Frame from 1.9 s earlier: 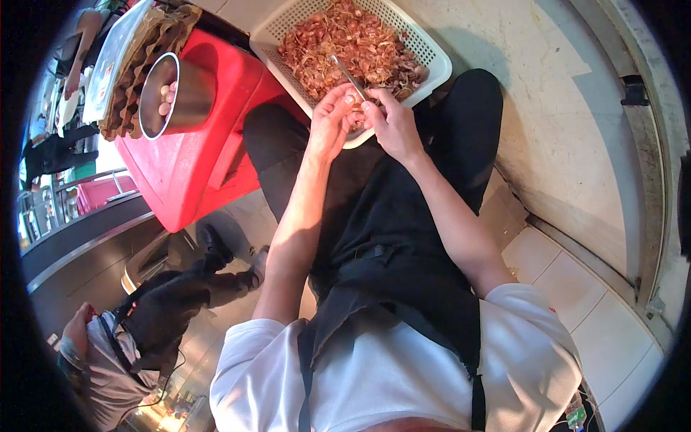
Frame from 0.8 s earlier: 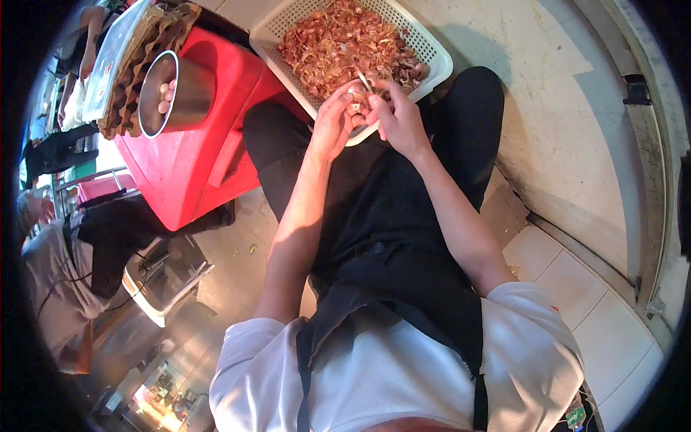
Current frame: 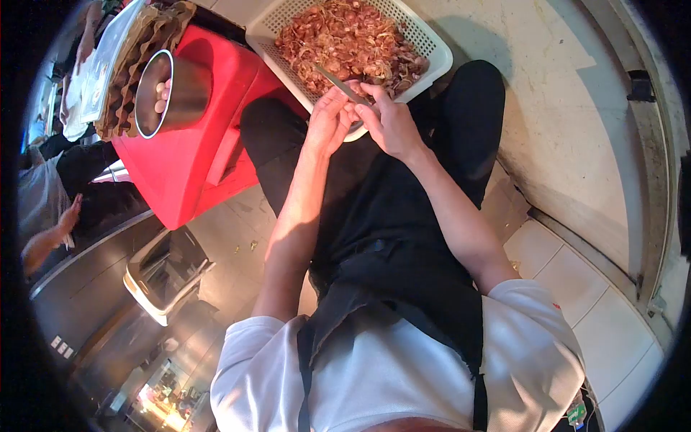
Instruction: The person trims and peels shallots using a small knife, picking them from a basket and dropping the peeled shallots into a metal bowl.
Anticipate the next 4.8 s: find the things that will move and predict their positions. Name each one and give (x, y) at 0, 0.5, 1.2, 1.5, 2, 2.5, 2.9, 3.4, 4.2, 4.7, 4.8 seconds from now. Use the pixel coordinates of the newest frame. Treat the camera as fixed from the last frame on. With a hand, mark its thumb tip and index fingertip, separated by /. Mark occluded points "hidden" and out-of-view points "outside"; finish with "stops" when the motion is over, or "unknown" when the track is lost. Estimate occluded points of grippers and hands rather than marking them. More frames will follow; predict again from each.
small knife with white handle: (350, 93) (357, 89) (365, 85) (353, 90) (362, 86) (353, 92) (370, 86) (367, 89) (360, 88) stops
left hand: (343, 90)/(355, 85) (348, 90)/(361, 89) (345, 89)/(361, 84) (345, 90)/(362, 86) (347, 92)/(365, 93) (344, 89)/(364, 90) (347, 91)/(368, 94) (352, 94)/(364, 86) stops
right hand: (361, 107)/(364, 86) (367, 104)/(367, 89) (372, 97)/(374, 86) (366, 106)/(369, 89) (367, 103)/(370, 87) (365, 106)/(368, 91) (374, 96)/(372, 95) (374, 99)/(376, 86) (370, 102)/(373, 83) stops

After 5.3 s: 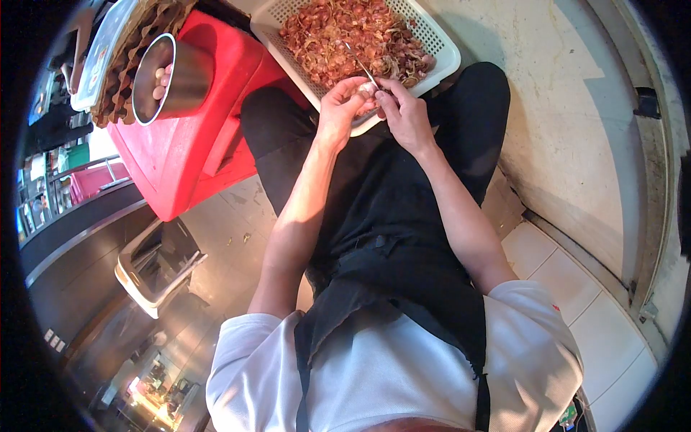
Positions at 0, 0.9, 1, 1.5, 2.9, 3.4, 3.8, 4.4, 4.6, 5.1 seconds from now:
small knife with white handle: (374, 82) (370, 83) (374, 81) (364, 82) (365, 86) (376, 80) (374, 77) (388, 72) (375, 84) (367, 85)
right hand: (381, 94)/(378, 84) (377, 96)/(377, 87) (380, 93)/(380, 86) (374, 98)/(374, 79) (375, 100)/(378, 83) (381, 97)/(379, 90) (380, 94)/(380, 85) (392, 84)/(392, 75) (383, 95)/(385, 77) (376, 99)/(373, 82)

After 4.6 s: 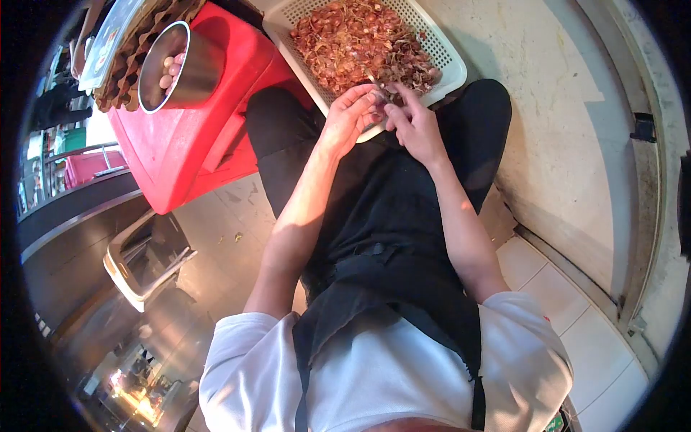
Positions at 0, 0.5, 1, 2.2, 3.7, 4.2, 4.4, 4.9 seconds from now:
small knife with white handle: (384, 93) (376, 94) (392, 97) (390, 96) (398, 86) (399, 107) (414, 111) (372, 30)
shallot: (379, 98) (373, 102) (378, 99) (382, 99) (375, 98) (374, 98) (366, 95) (338, 74)
left hand: (370, 95)/(377, 88) (372, 97)/(381, 90) (375, 98)/(380, 90) (369, 97)/(375, 90) (372, 98)/(378, 87) (378, 103)/(374, 92) (372, 104)/(361, 85) (345, 78)/(338, 63)
right hand: (391, 105)/(394, 87) (384, 108)/(382, 91) (392, 107)/(402, 82) (392, 106)/(387, 93) (398, 100)/(396, 89) (397, 99)/(392, 89) (412, 93)/(404, 90) (375, 37)/(375, 26)

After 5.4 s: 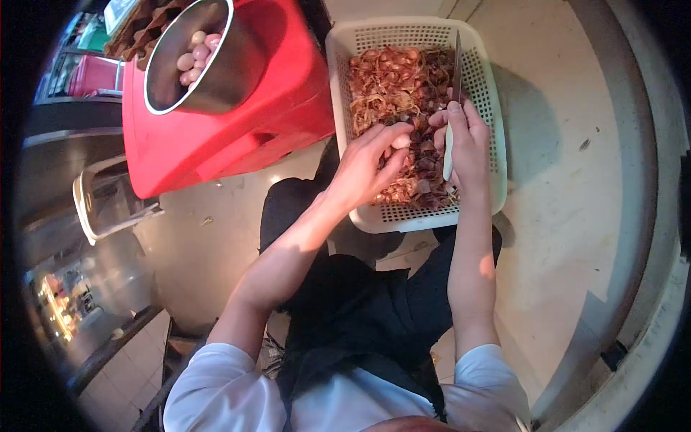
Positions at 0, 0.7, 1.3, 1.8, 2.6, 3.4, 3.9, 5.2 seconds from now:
small knife with white handle: (455, 104) (461, 120) (474, 98) (463, 114) (475, 128) (474, 117) (460, 96) (424, 95)
shallot: hidden hidden hidden hidden hidden (418, 181) (422, 116) (412, 92)
left hand: (402, 153)/(406, 131) (216, 21)/outside (437, 194)/(436, 185) (428, 187)/(427, 181) (410, 213)/(417, 188) (421, 188)/(424, 182) (427, 115)/(421, 115) (409, 86)/(416, 76)
right hand: (455, 103)/(443, 110) (467, 97)/(453, 95) (476, 90)/(466, 94) (464, 84)/(457, 77) (485, 89)/(472, 100) (483, 86)/(470, 98) (462, 88)/(449, 93) (429, 106)/(433, 97)

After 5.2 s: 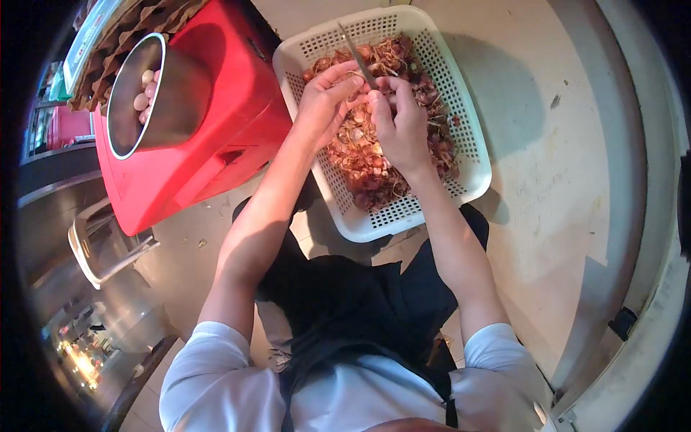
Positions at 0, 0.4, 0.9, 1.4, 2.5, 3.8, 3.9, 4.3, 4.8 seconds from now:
small knife with white handle: (370, 82) (373, 81) (377, 87) (386, 85) (414, 116) (382, 82) (378, 82) (386, 79) (385, 82)
shallot: (360, 82) (366, 82) (369, 88) (376, 87) hidden (376, 86) (373, 85) (380, 90) (374, 86)
left hand: (355, 76)/(361, 65) (359, 75)/(362, 64) (366, 86)/(368, 68) (374, 92)/(374, 76) (384, 94)/(384, 88) (373, 85)/(374, 74) (371, 86)/(374, 78) (375, 96)/(375, 79) (366, 88)/(374, 74)
right hand: (376, 93)/(381, 83) (378, 92)/(382, 78) (380, 101)/(384, 89) (387, 96)/(385, 92) (405, 97)/(413, 87) (385, 95)/(385, 89) (383, 97)/(383, 89) (386, 92)/(386, 93) (389, 85)/(384, 96)

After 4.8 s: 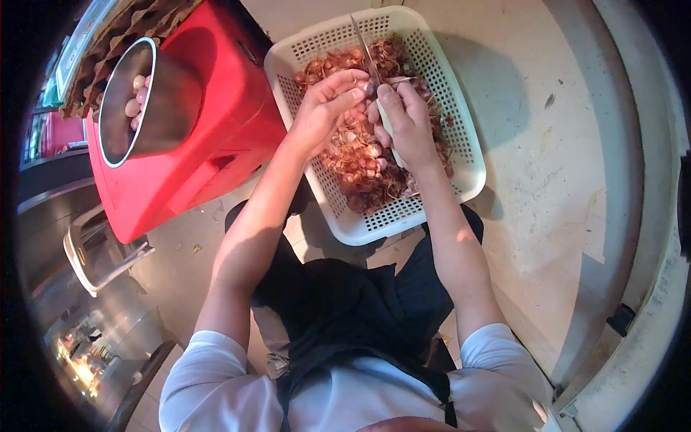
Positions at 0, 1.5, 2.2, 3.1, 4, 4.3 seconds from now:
small knife with white handle: (378, 84) (361, 84) (378, 85) (378, 84) (363, 86) (367, 80)
right hand: (382, 88)/(378, 98) (367, 97)/(372, 81) (383, 84)/(381, 94) (385, 82)/(383, 93) (368, 99)/(370, 83) (373, 94)/(377, 82)

